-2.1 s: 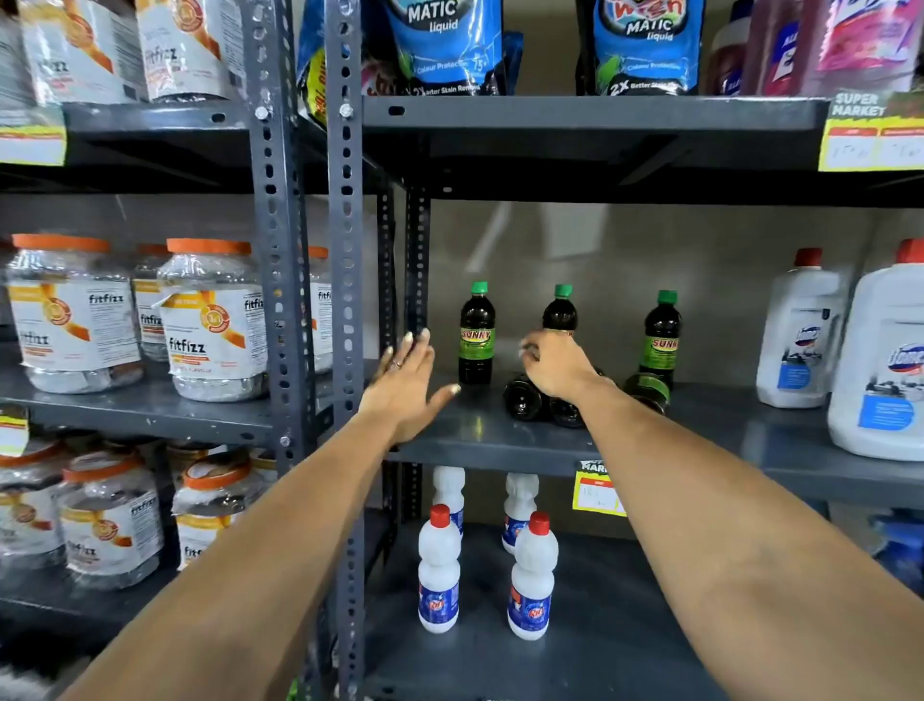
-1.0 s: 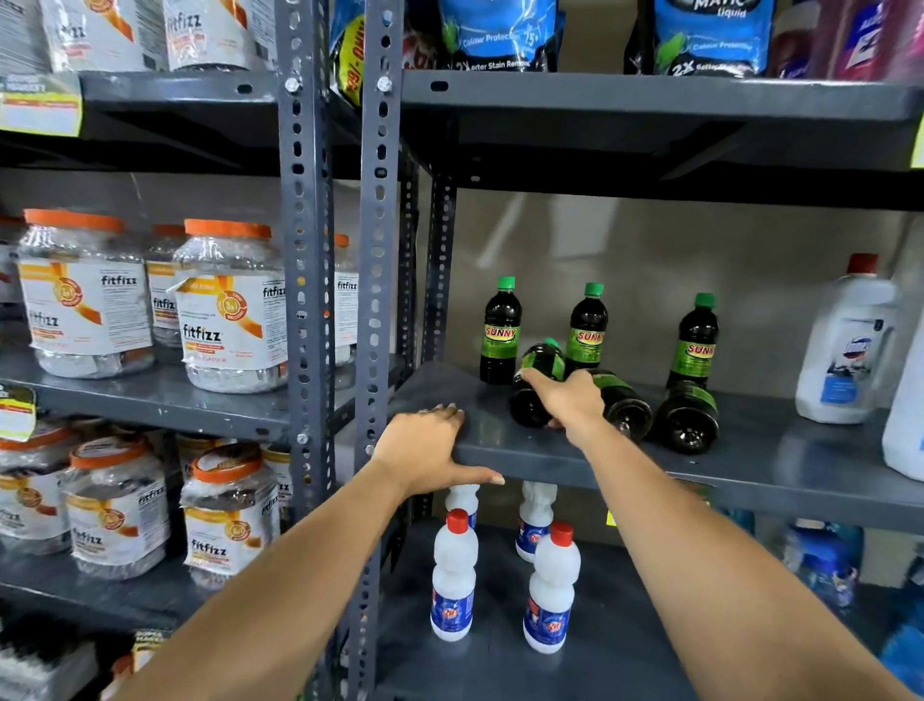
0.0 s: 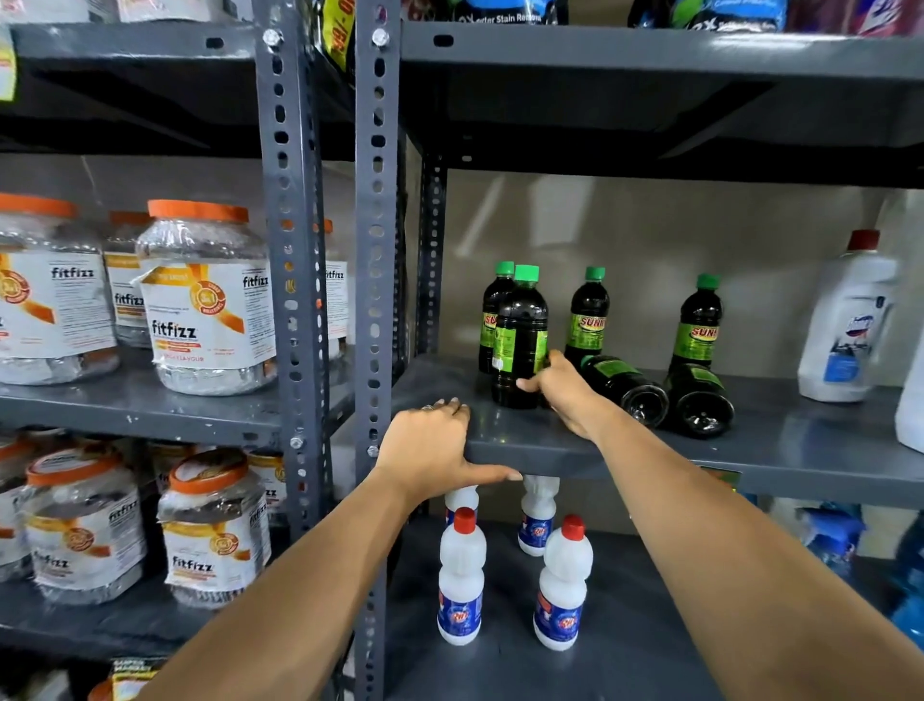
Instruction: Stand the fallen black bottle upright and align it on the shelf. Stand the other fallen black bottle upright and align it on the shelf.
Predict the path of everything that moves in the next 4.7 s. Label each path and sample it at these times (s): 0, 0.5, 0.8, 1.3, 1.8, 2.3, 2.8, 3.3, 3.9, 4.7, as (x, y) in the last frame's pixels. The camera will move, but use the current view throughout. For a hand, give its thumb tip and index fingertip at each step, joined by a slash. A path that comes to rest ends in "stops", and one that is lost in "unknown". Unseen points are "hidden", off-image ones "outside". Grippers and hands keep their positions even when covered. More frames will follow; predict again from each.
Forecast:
black Sunny bottle with green cap: (520, 340) (512, 339) (510, 339) (506, 338) stops
black Sunny bottle with green cap: (622, 387) (622, 387) (622, 387) (622, 387) (622, 387) (622, 387) (627, 390) (628, 345) (623, 346) (614, 347)
left hand: (517, 474)/(460, 417) (517, 473)/(461, 416) (516, 471)/(461, 415) (515, 473)/(458, 421) (515, 470)/(460, 418) (583, 472)/(532, 416) (605, 482)/(543, 413) (610, 484)/(548, 413) (609, 481)/(549, 404) (609, 480)/(548, 405)
right hand: (514, 389)/(526, 361) (505, 390)/(522, 356) (501, 387)/(532, 343) (495, 391)/(522, 349) (487, 390)/(519, 352) (613, 350)/(632, 337) (601, 375)/(627, 376) (615, 361)/(624, 352) (608, 385)/(626, 355) (599, 393)/(626, 358)

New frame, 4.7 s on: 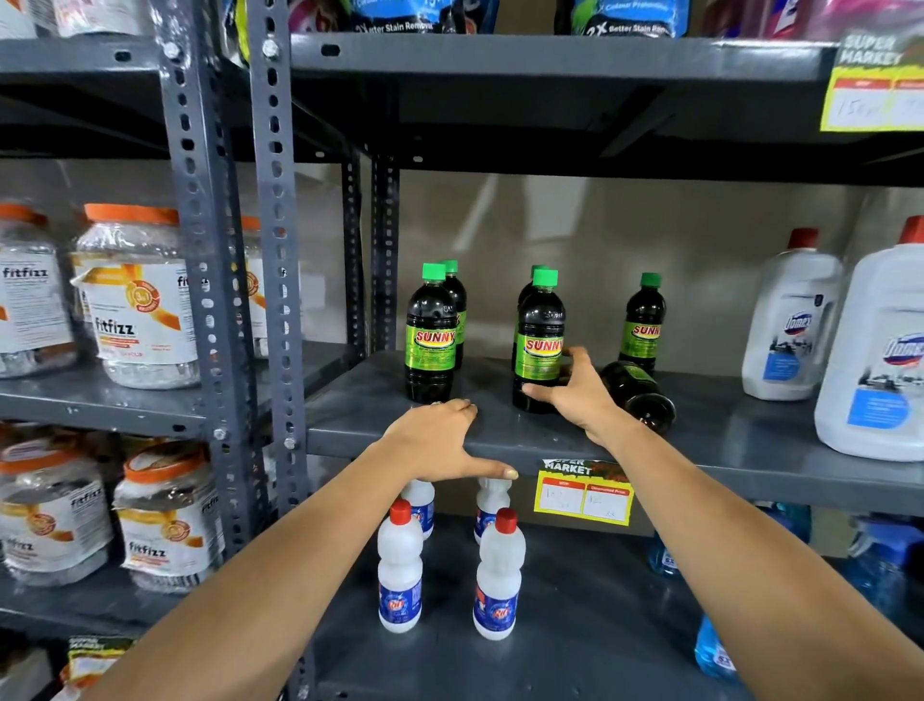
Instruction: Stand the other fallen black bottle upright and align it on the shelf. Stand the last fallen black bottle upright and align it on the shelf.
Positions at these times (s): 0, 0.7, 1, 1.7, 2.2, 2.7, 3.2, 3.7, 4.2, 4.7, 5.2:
black Sunny bottle with green cap: (637, 396) (637, 396) (637, 396) (645, 386) (669, 353) stops
left hand: (511, 473)/(473, 400) (512, 473)/(473, 401) (525, 458)/(495, 415) (613, 474)/(578, 423) (618, 474)/(586, 420) (664, 476)/(584, 445) (664, 474)/(597, 408) (671, 474)/(595, 412) (666, 485)/(589, 436) (652, 463)/(595, 434) (571, 384)/(524, 360)
right hand: (523, 390)/(557, 355) (519, 391)/(558, 358) (582, 351)/(596, 310) (629, 358)/(661, 373) (648, 370)/(691, 338) (647, 373)/(681, 349) (644, 380)/(679, 354) (648, 388)/(678, 353) (645, 396)/(677, 357) (640, 394)/(671, 365) (642, 394)/(672, 366)

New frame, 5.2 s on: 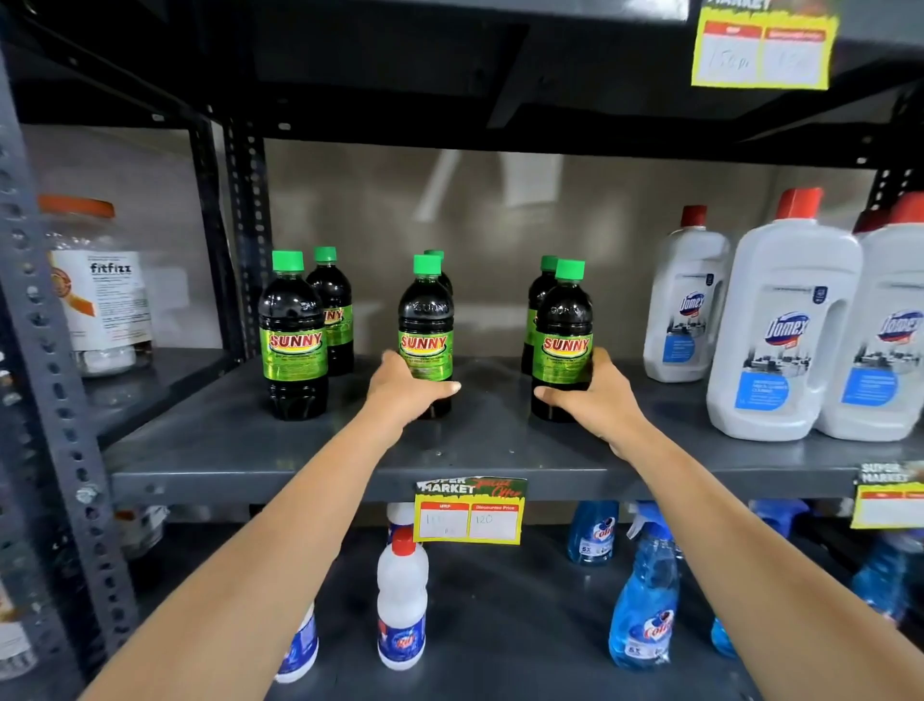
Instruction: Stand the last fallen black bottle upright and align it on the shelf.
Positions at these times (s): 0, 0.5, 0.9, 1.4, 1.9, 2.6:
black Sunny bottle with green cap: (426, 338) (444, 348) stops
black Sunny bottle with green cap: (562, 344) (573, 350) (573, 349) (582, 350) stops
left hand: (461, 384)/(412, 359) (473, 396)/(436, 370) (477, 398)/(433, 372) (309, 439)/(265, 434) (281, 507)/(244, 420) (277, 505)/(236, 419)
right hand: (536, 390)/(569, 357) (548, 400)/(580, 363) (549, 402)/(583, 366) (465, 370)/(466, 362) (275, 385)/(326, 361) (251, 401)/(309, 370)

